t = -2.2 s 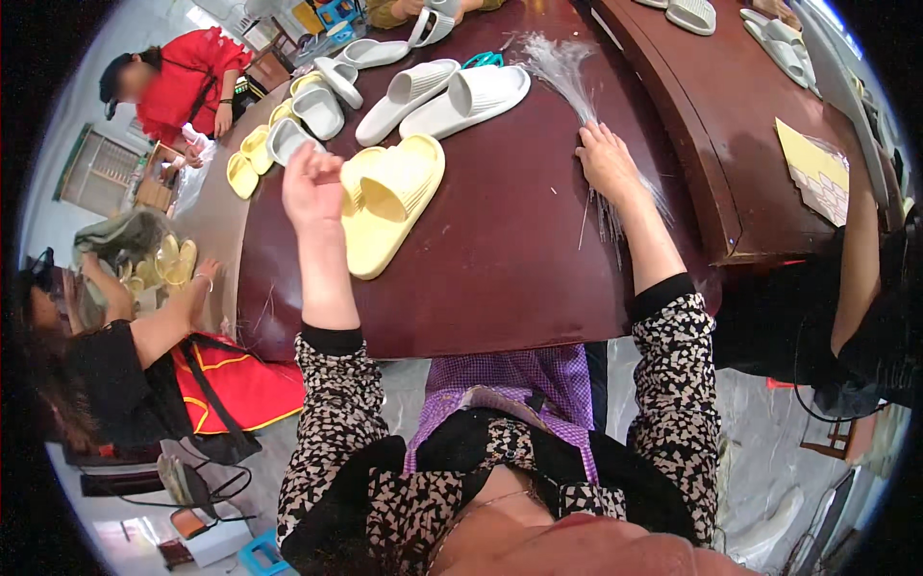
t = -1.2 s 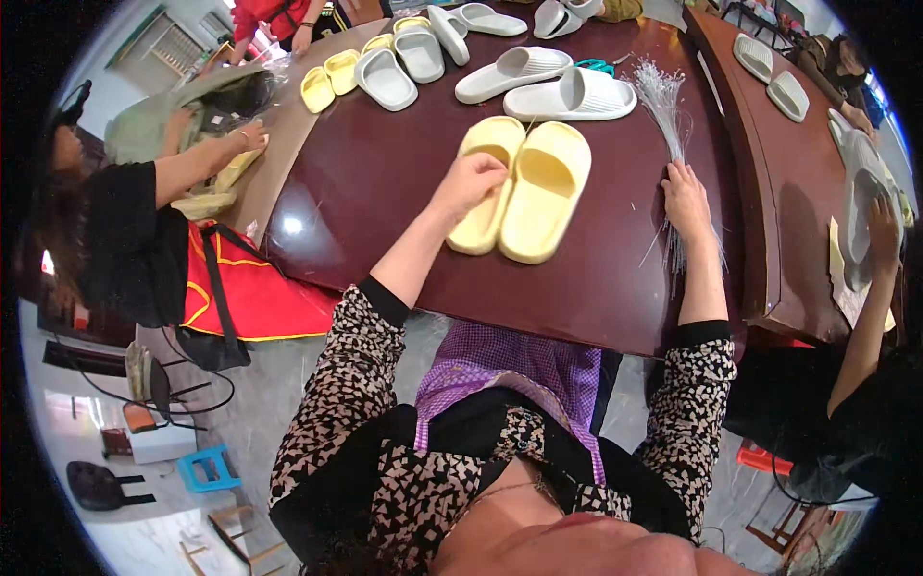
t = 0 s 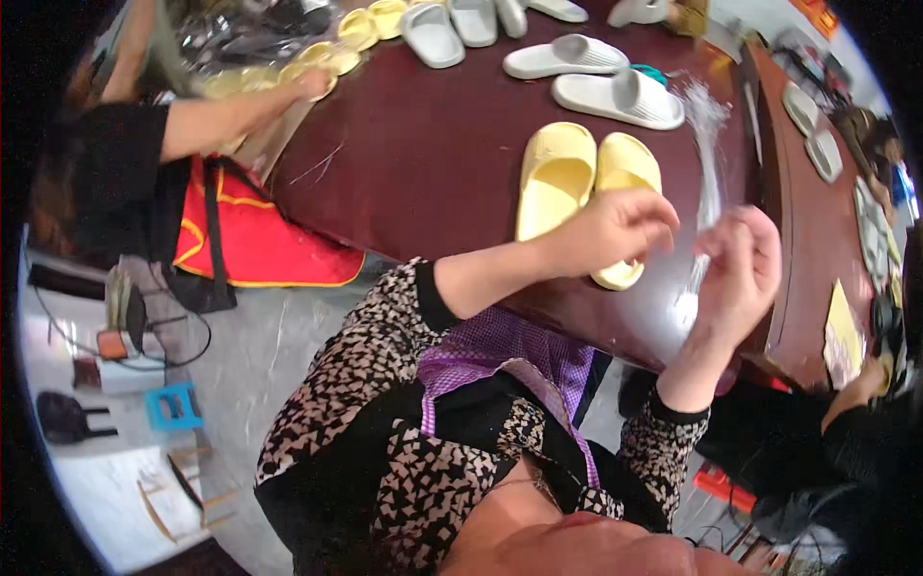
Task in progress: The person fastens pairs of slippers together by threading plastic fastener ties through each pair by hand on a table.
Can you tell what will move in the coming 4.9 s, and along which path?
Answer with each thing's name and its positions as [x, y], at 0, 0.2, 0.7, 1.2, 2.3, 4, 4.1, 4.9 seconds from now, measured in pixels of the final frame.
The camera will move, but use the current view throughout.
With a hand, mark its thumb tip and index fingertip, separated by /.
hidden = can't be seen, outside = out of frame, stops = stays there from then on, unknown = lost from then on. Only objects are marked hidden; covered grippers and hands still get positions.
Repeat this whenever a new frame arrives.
clear plastic fastener tie: [699, 230] [691, 250] [632, 304] [619, 337] [636, 187] [614, 147] [615, 147] [607, 157]
left hand: [663, 228]/[672, 224] [659, 251]/[662, 246] [594, 305]/[601, 299] [583, 326]/[586, 323] [595, 207]/[593, 206] [608, 154]/[610, 159] [607, 154]/[611, 158] [601, 154]/[602, 154]
right hand: [737, 228]/[734, 209] [761, 256]/[759, 235] [676, 281]/[674, 284] [657, 318]/[659, 324] [681, 213]/[679, 218] [625, 152]/[623, 145] [626, 153]/[624, 145] [619, 182]/[619, 177]

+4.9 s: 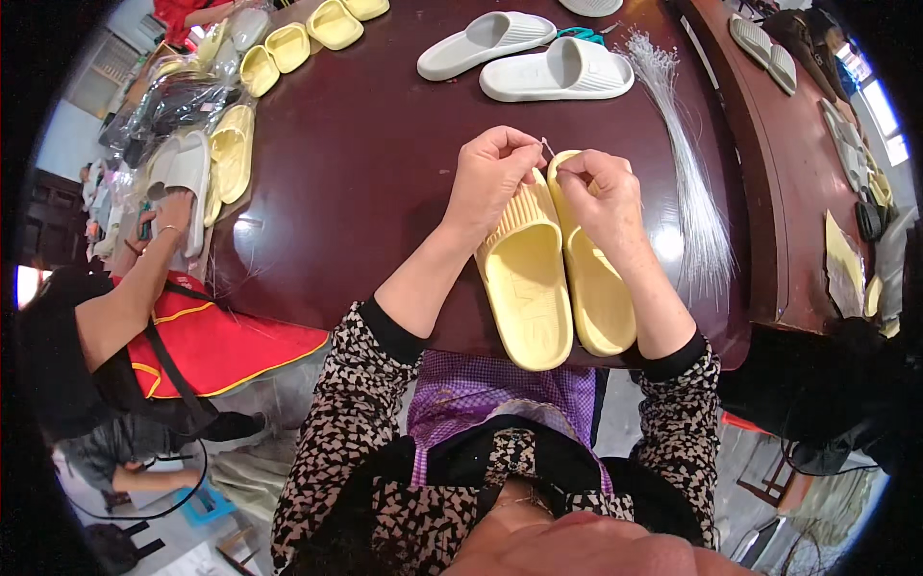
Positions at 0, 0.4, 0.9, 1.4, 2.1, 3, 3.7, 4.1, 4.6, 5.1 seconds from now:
yellow slipper: [524, 271] [524, 271] [524, 271] [524, 271] [524, 271] [524, 271] [524, 271] [524, 271] [516, 260] [647, 182]
yellow slipper: [594, 271] [594, 271] [594, 271] [594, 271] [594, 271] [594, 271] [594, 271] [594, 271] [597, 230] [719, 198]
clear plastic fastener tie: [547, 150] [550, 150] [548, 158] [557, 166] [547, 142] [545, 151] [547, 149] [547, 152] [541, 151] hidden
thin plastic tie scrap: hidden hidden hidden hidden hidden [470, 148] [483, 156] [353, 90] stops
left hand: [539, 148]/[540, 148] [543, 150]/[545, 150] [542, 153]/[546, 151] [550, 164]/[553, 165] [527, 136]/[532, 135] [476, 140]/[472, 147] [479, 159]/[487, 158] [331, 120]/[339, 112] [392, 113]/[405, 110] [413, 119]/[420, 116]
right hand: [568, 175]/[568, 169] [568, 172]/[568, 168] [566, 168]/[565, 163] [569, 171]/[568, 170] [576, 163]/[576, 155] [583, 156]/[579, 147] [579, 157]/[577, 148] [582, 156]/[578, 146] [568, 261]/[565, 238] [702, 173]/[696, 159]

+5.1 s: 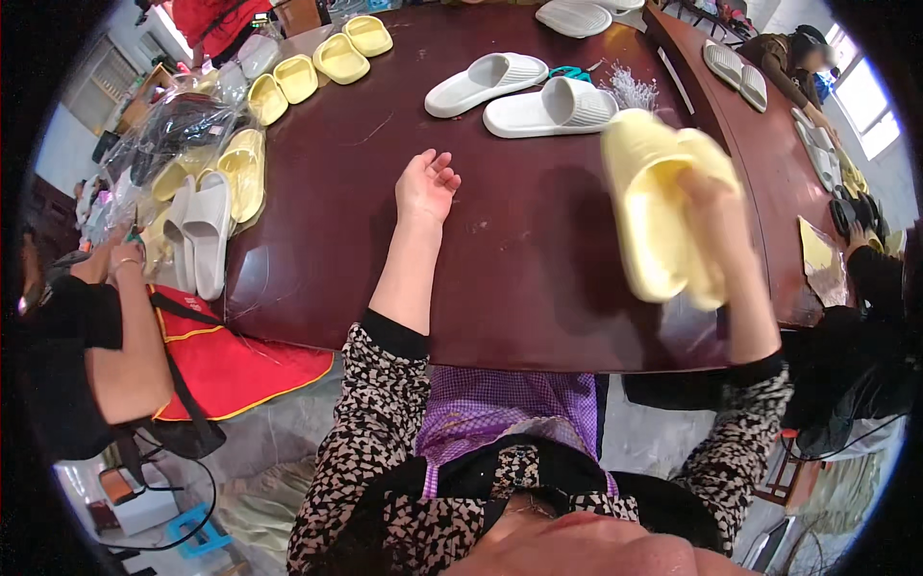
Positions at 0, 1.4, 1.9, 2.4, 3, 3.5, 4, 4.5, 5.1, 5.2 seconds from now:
yellow slipper: [645, 206] hidden hidden [840, 173] [840, 173] hidden hidden hidden hidden hidden
yellow slipper: [707, 216] hidden hidden [870, 195] [870, 195] hidden hidden hidden hidden hidden
light gray slipper: [552, 109] [548, 123] [563, 126] [781, 158] [823, 169] [823, 169] hidden hidden hidden hidden
light gray slipper: [486, 82] [504, 89] [525, 90] [798, 141] [805, 138] [805, 138] hidden hidden hidden hidden
clear plastic fastener tie: hidden hidden hidden hidden hidden [677, 84] [523, 154] [500, 147] [494, 130] [511, 146]
left hand: [429, 152]/[434, 150] [471, 161]/[475, 157] [471, 163]/[475, 160] [467, 159]/[471, 155] [467, 160]/[470, 156] [468, 155]/[472, 154] [522, 159]/[525, 157] [443, 137]/[444, 139] [463, 129]/[465, 130] [486, 133]/[488, 135]
right hand: [691, 196]/[685, 184] [550, 88]/[541, 78] [580, 92]/[574, 81] [795, 122]/[799, 122] [681, 146]/[679, 148] [688, 79]/[681, 72] [538, 159]/[533, 158] [606, 171]/[604, 169] [603, 152]/[598, 124] [575, 169]/[566, 128]

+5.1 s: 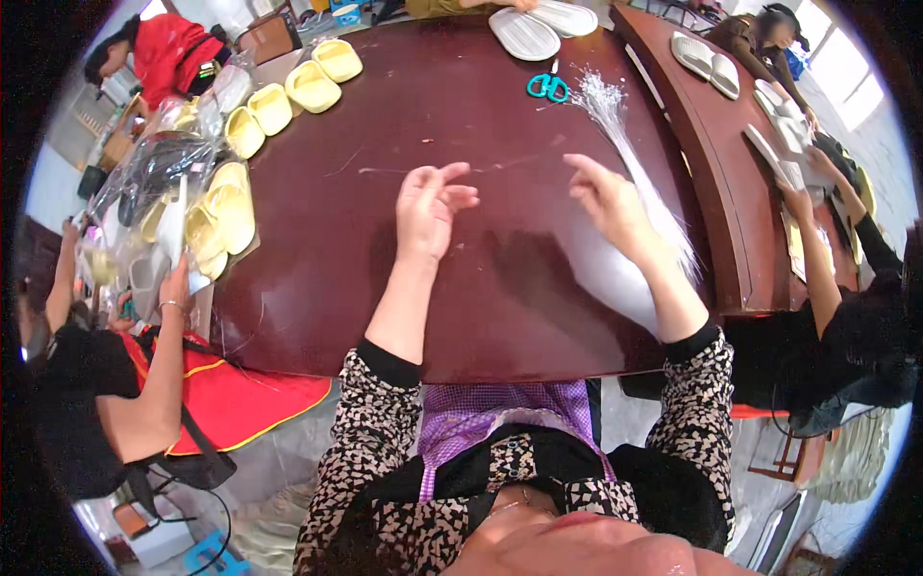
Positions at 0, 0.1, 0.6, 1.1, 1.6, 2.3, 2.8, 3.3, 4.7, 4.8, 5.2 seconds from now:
ribbed off-white slipper: hidden hidden hidden [320, 154] [411, 159] [404, 215] [413, 224] [433, 254] [518, 266] stops
ribbed off-white slipper: hidden hidden hidden [412, 155] [482, 172] [498, 218] [505, 220] [607, 277] [591, 262] stops
clear plastic fastener tie: [469, 168] [486, 187] [519, 209] [578, 210] [598, 150] [575, 163] [569, 161] [594, 157] [543, 250] [555, 288] [563, 338]
left hand: [436, 170]/[438, 170] [461, 175]/[462, 176] [468, 176]/[473, 180] [528, 234]/[528, 230] [386, 148]/[361, 125] [418, 219]/[359, 183] [426, 227]/[368, 192] [413, 235]/[400, 173] [503, 258]/[517, 271] [509, 279]/[520, 295] [526, 322]/[531, 336]
right hand: [583, 188]/[577, 159] [553, 210]/[543, 166] [562, 225]/[558, 226] [616, 187]/[605, 190] [609, 179]/[596, 184] [570, 194]/[563, 204] [563, 196]/[550, 201] [643, 190]/[633, 197] [594, 271]/[588, 260] [601, 292]/[595, 282] [600, 334]/[597, 329]

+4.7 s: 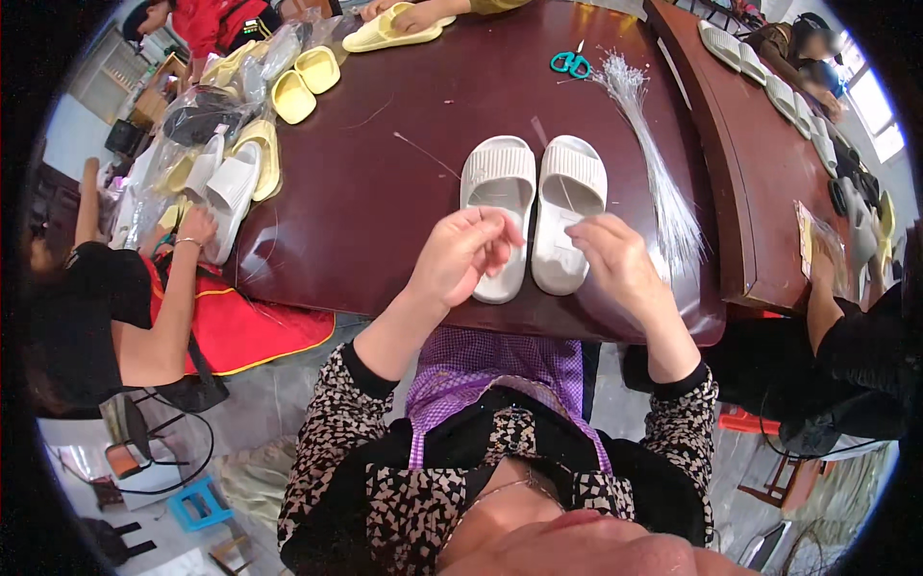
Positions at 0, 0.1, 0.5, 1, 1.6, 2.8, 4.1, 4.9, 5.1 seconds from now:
clear plastic fastener tie: [537, 216] [544, 254] [550, 307] [551, 209] [540, 194] [512, 147] [544, 137] [546, 146] [547, 147]
left hand: [496, 218]/[509, 232] [501, 240]/[510, 256] [517, 286]/[519, 300] [525, 209]/[523, 218] [532, 207]/[531, 217] [531, 200]/[535, 212] [535, 138]/[539, 141] [537, 151]/[538, 153] [538, 153]/[538, 154]
right hand: [586, 243]/[580, 232] [591, 265]/[585, 254] [588, 309]/[586, 303] [590, 215]/[588, 205] [617, 164]/[618, 166] [501, 131]/[502, 136] [556, 148]/[552, 145] [556, 157]/[556, 152] [556, 158]/[556, 153]

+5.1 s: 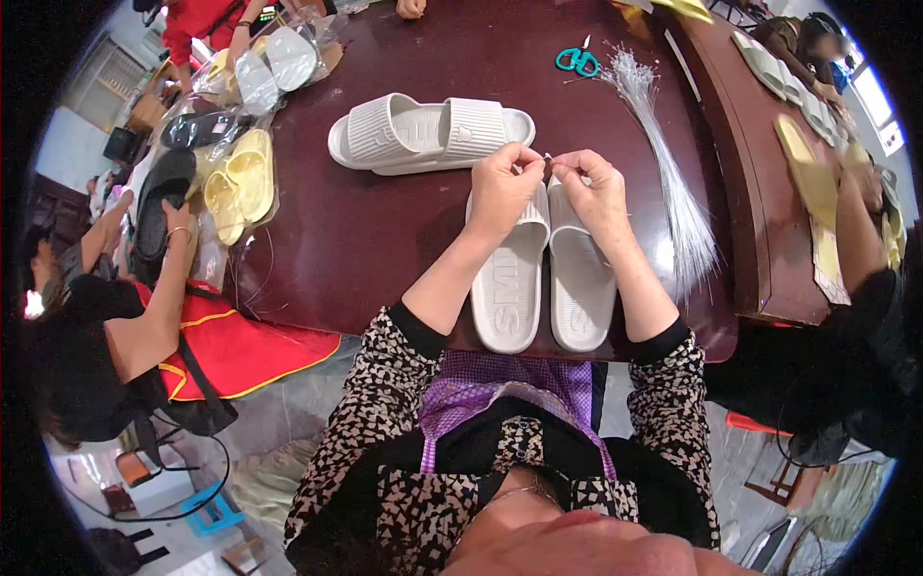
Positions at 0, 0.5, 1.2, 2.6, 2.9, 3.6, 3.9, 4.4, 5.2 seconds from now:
clear plastic fastener tie: [548, 158] [548, 160] [554, 160] [544, 178] [543, 181] [533, 160] stops
left hand: [538, 165]/[539, 166] [539, 165]/[539, 168] [547, 162]/[548, 162] [539, 181]/[540, 177] [538, 185]/[539, 181] [511, 157]/[513, 156] stops
right hand: [558, 170]/[558, 164] [559, 169]/[557, 163] [561, 168]/[564, 151] [547, 185]/[548, 163] [547, 184]/[548, 165] [771, 490]/[694, 482] [770, 488]/[701, 495] [793, 458]/[717, 489] [555, 278]/[550, 252]

